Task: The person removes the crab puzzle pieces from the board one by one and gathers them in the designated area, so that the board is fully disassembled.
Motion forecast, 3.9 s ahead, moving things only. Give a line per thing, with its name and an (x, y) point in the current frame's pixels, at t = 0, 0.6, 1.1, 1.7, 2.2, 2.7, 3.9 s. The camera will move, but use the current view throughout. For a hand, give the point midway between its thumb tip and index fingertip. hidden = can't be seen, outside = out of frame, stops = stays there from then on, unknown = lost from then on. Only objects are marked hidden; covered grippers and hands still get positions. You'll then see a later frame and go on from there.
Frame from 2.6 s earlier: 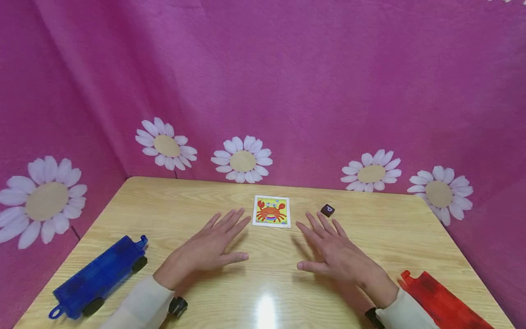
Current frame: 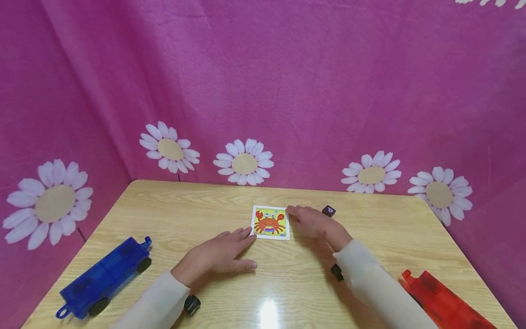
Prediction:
white crab puzzle board: (270, 223) (268, 253) (268, 260) stops
crab claw puzzle piece: (260, 215) (256, 242) (256, 248) stops
crab eyes puzzle piece: (270, 214) (268, 241) (268, 248) stops
crab claw puzzle piece: (281, 216) (280, 243) (281, 251) stops
crab legs puzzle piece: (259, 223) (255, 253) (255, 260) stops
crab body puzzle piece: (270, 223) (267, 253) (267, 260) stops
left hand: (260, 247) (257, 284) (255, 294) (283, 292) (288, 288) stops
right hand: (292, 215) (292, 240) (294, 248) (271, 232) (265, 234) (264, 235) (261, 235)

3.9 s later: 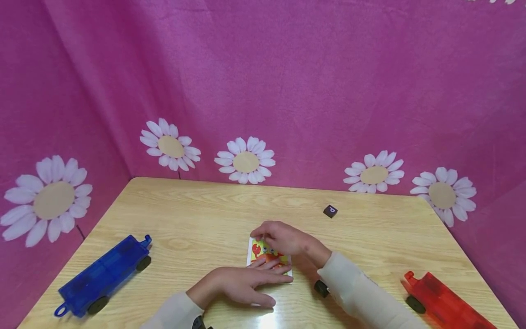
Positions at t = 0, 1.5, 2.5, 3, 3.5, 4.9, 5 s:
crab claw puzzle piece: (256, 247) (257, 245) (257, 245) (257, 245) (258, 245) (310, 241) (310, 242)
right hand: (262, 234) (260, 235) (260, 234) (259, 235) (259, 236) (308, 231) (308, 231)

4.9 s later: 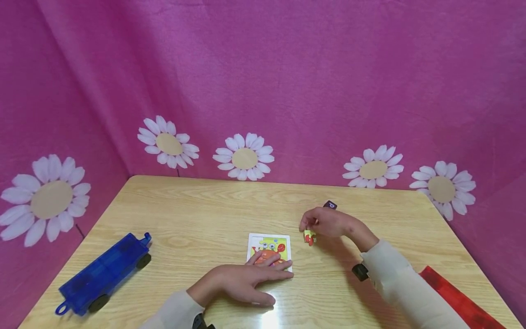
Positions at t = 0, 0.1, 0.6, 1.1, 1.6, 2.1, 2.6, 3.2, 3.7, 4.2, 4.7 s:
crab eyes puzzle piece: (269, 243) (269, 243) (269, 243) (269, 243) (269, 243) (269, 243) (268, 243) (268, 242) (268, 242) (269, 240) (294, 235)
right hand: (307, 226) (308, 227) (308, 227) (294, 226) (272, 234) (270, 235) (272, 235) (271, 236) (266, 234) (269, 232) (291, 226)

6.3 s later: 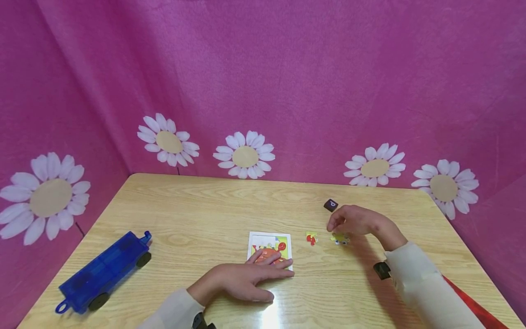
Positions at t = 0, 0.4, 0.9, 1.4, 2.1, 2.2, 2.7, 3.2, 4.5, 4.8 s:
crab claw puzzle piece: (282, 244) (282, 244) (282, 244) (282, 244) (282, 245) (282, 246) (282, 243) (284, 239) (363, 240) (367, 241)
right hand: (332, 228) (320, 226) (292, 233) (283, 239) (283, 237) (283, 237) (283, 232) (285, 229) (357, 230) (362, 232)

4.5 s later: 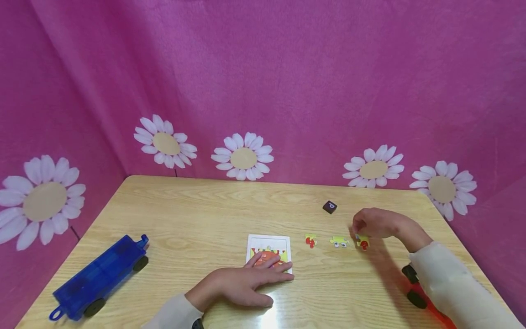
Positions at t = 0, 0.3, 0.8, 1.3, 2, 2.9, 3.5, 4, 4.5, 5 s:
crab legs puzzle piece: (256, 253) (256, 253) (256, 253) (256, 253) (256, 253) (256, 253) (256, 256) (257, 255) (271, 244) (309, 254)
left hand: (285, 284) (285, 284) (285, 284) (285, 284) (288, 288) (289, 294) unknown
right hand: (357, 232) (361, 234) (360, 234) (357, 232) (295, 227) (265, 244) (263, 245) (261, 245) (277, 233) (310, 244)

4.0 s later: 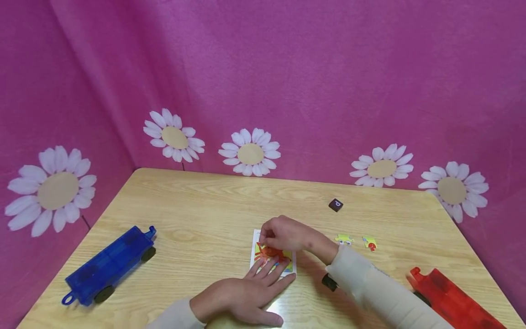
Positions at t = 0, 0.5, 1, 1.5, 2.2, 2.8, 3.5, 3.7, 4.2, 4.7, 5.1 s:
crab legs puzzle piece: (262, 250) (277, 239) (314, 251) (320, 256) (319, 256) stops
right hand: (266, 240) (282, 229) (316, 241) (321, 246) (321, 247) (320, 247) (294, 237) (285, 239) (281, 242) (280, 241) (275, 237)

